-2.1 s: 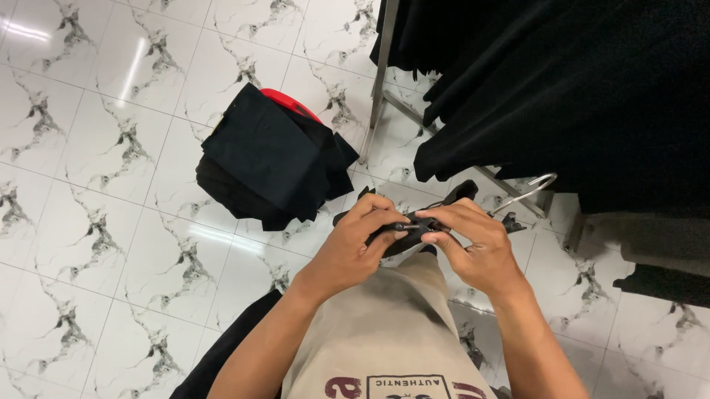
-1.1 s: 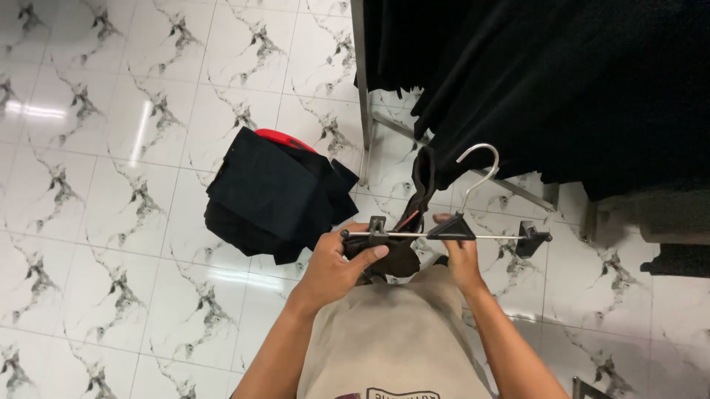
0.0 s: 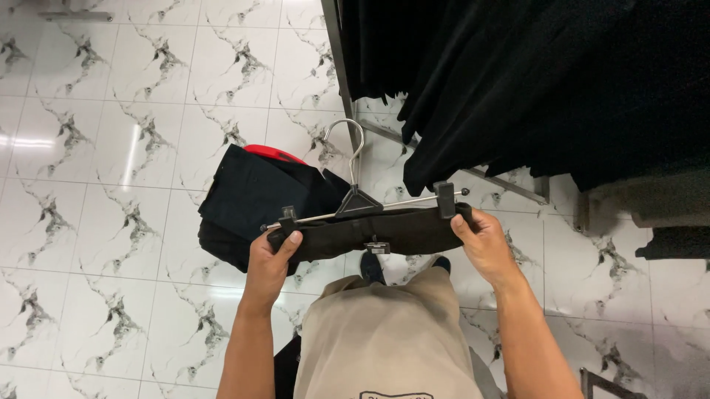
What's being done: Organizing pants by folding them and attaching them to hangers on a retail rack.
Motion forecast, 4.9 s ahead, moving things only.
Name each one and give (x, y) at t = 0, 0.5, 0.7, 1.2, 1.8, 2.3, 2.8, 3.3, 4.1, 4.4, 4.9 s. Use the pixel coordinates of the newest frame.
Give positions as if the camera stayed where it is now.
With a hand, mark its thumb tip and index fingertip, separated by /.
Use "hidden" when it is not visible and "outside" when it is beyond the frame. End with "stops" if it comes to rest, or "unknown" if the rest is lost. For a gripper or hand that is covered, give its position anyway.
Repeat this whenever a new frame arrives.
dark olive pants: (372, 235) (377, 228) (377, 230) (389, 232) (407, 233) (408, 240) (421, 235) (418, 235) (416, 241) (424, 241) (508, 273)
metal hanger with black clips: (357, 203) (363, 197) (369, 194) (384, 201) (357, 215) (348, 214) (348, 218) (341, 221) (346, 224) (390, 207) (507, 241)
left hand: (294, 233)/(300, 237) (296, 227)/(301, 229) (303, 220)/(306, 234) (317, 228)/(318, 239) (429, 234)/(439, 201) (416, 210)/(426, 178) (416, 209)/(421, 185) (416, 209)/(421, 189) (418, 239)/(421, 209) (417, 243)/(407, 213) (454, 237)/(465, 193)
right hand: (457, 216)/(448, 217) (471, 207)/(455, 205) (481, 217)/(461, 209) (474, 202)/(469, 198) (417, 229)/(423, 215) (446, 231)/(449, 217) (442, 223)/(443, 215) (444, 220)/(442, 212) (415, 244)/(425, 214) (442, 241)/(452, 222) (569, 304)/(580, 290)

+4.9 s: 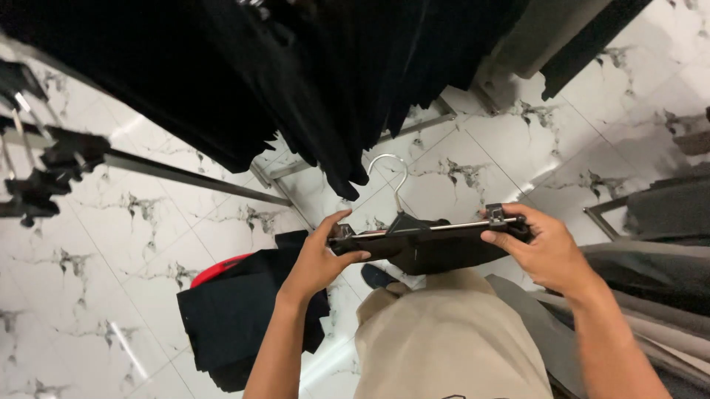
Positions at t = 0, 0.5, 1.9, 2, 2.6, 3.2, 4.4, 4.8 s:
dark olive pants: (427, 247) (504, 226) (586, 193) (627, 163) (579, 192) outside (596, 201) outside
metal hanger with black clips: (407, 224) (505, 203) (624, 155) (698, 112) (596, 170) (689, 149) (608, 170) outside
left hand: (368, 256)/(351, 211) (452, 207)/(448, 195) (585, 152)/(573, 141) (648, 102)/(649, 84) (553, 172)/(537, 168) (621, 118)/(658, 98) (566, 164)/(547, 153) outside
right hand: (485, 234)/(486, 215) (562, 248)/(559, 234) (678, 181)/(679, 189) outside (652, 199)/(655, 212) outside (661, 197)/(666, 205) outside

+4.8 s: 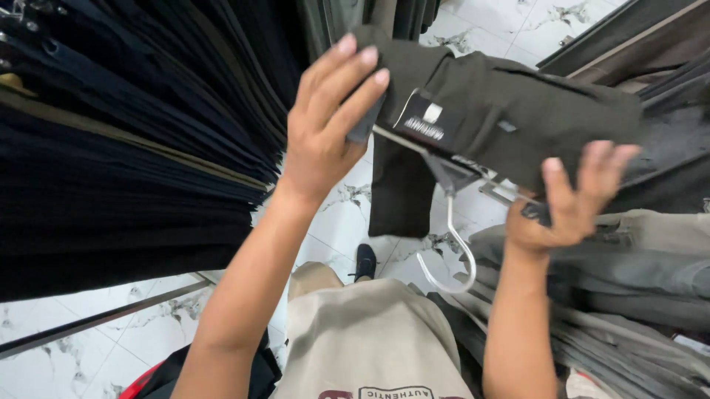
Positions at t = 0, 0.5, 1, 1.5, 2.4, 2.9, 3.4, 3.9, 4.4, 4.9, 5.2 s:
dark olive pants: (477, 116) (399, 223) (389, 207) (276, 246) (14, 371) outside outside outside outside (18, 237) (47, 240)
metal hanger with black clips: (447, 173) (399, 198) (388, 190) (284, 227) outside outside outside outside outside outside outside
left hand: (358, 91)/(391, 75) (359, 217)/(347, 209) (346, 225)/(333, 211) (245, 279)/(249, 261) (0, 365)/outside outside outside outside outside (63, 320)/(72, 311) (50, 307)/(65, 297)
right hand: (518, 167)/(542, 151) (439, 214)/(450, 210) (422, 162)/(424, 149) (268, 169)/(273, 179) outside outside outside (49, 300)/(79, 278) (68, 280)/(92, 262) (101, 256)/(121, 253) (112, 286)/(124, 289)

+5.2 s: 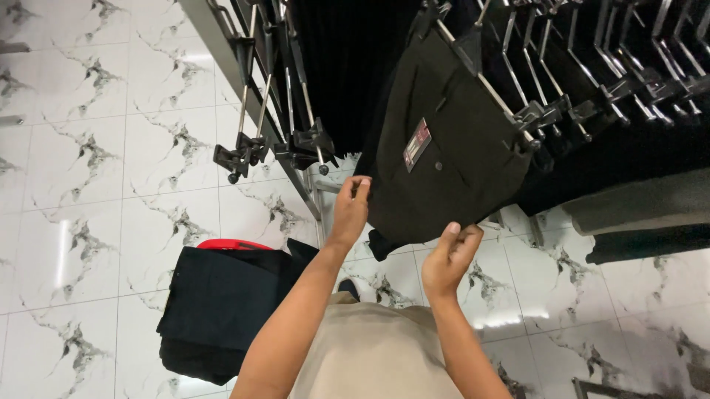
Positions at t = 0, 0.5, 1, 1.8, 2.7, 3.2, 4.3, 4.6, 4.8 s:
dark olive pants: (444, 150) (463, 171) (454, 166) (456, 170) (460, 178) (466, 226) (375, 310) (388, 286) (381, 301)
metal hanger with black clips: (470, 52) (472, 58) (467, 63) (472, 64) (482, 76) (501, 100) hidden hidden hidden
left hand: (367, 180)/(371, 179) (386, 182)/(385, 183) (342, 192)/(339, 198) (389, 236)/(403, 260) (402, 298)/(418, 312) (386, 310)/(396, 333) outside (319, 395)/outside (319, 391)/outside
right hand: (459, 226)/(453, 232) (481, 234)/(472, 233) (483, 246)/(467, 244) (476, 243)/(465, 247) (474, 287)/(461, 289) (492, 316)/(474, 319) outside outside outside

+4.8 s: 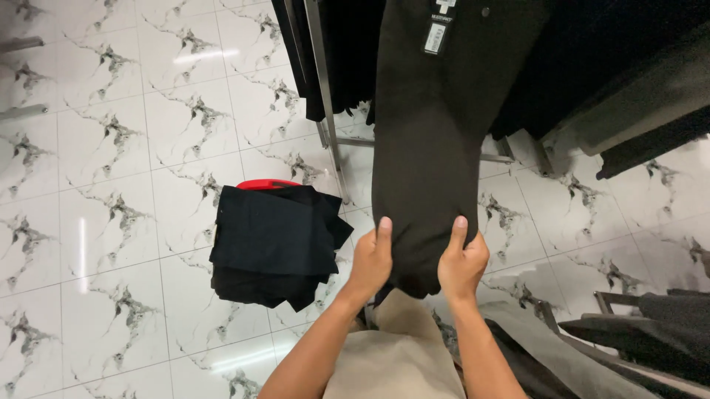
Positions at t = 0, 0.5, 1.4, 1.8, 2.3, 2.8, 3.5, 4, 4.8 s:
dark olive pants: (433, 127) (433, 111) (432, 106) (413, 124) (386, 169) (345, 228) (341, 241) (332, 227) (333, 234)
left hand: (385, 217)/(396, 252) (418, 229)/(422, 239) (419, 252)/(421, 255) (397, 230)/(395, 266) (355, 261)/(361, 275) (318, 275)/(327, 292) (309, 296)/(309, 327) (304, 296)/(311, 321) (288, 268)/(307, 259)
right hand: (456, 219)/(441, 237) (473, 209)/(456, 207) (471, 214)/(452, 206) (437, 229)/(427, 244) (395, 259)/(388, 267) (368, 291)/(359, 315) (357, 309)/(348, 331) (343, 310)/(341, 323) (347, 324)/(354, 335)

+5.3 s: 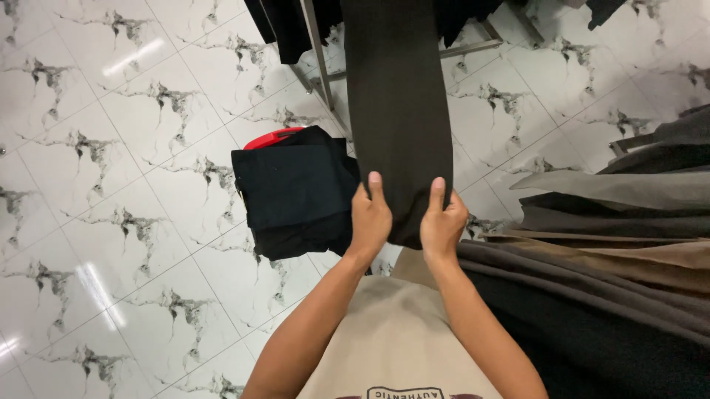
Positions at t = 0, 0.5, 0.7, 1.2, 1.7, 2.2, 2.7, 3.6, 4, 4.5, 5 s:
dark olive pants: (399, 111) (395, 87) (389, 71) (417, 39) outside outside outside outside outside outside outside
left hand: (375, 172)/(389, 172) (369, 167)/(381, 159) (394, 129)/(409, 146) (396, 131)/(394, 121) (430, 81)/(451, 116) (454, 25)/(452, 61) (441, 58)/(439, 58) (442, 36)/(428, 28) (444, 2)/(464, 39) outside outside/(439, 12)
right hand: (436, 182)/(430, 213) (438, 191)/(435, 183) (443, 159)/(431, 167) (458, 158)/(456, 150) (477, 89)/(469, 122) (477, 64)/(462, 77) (507, 83)/(497, 84) (496, 54)/(489, 51) (499, 21)/(488, 51) outside outside/(497, 28)

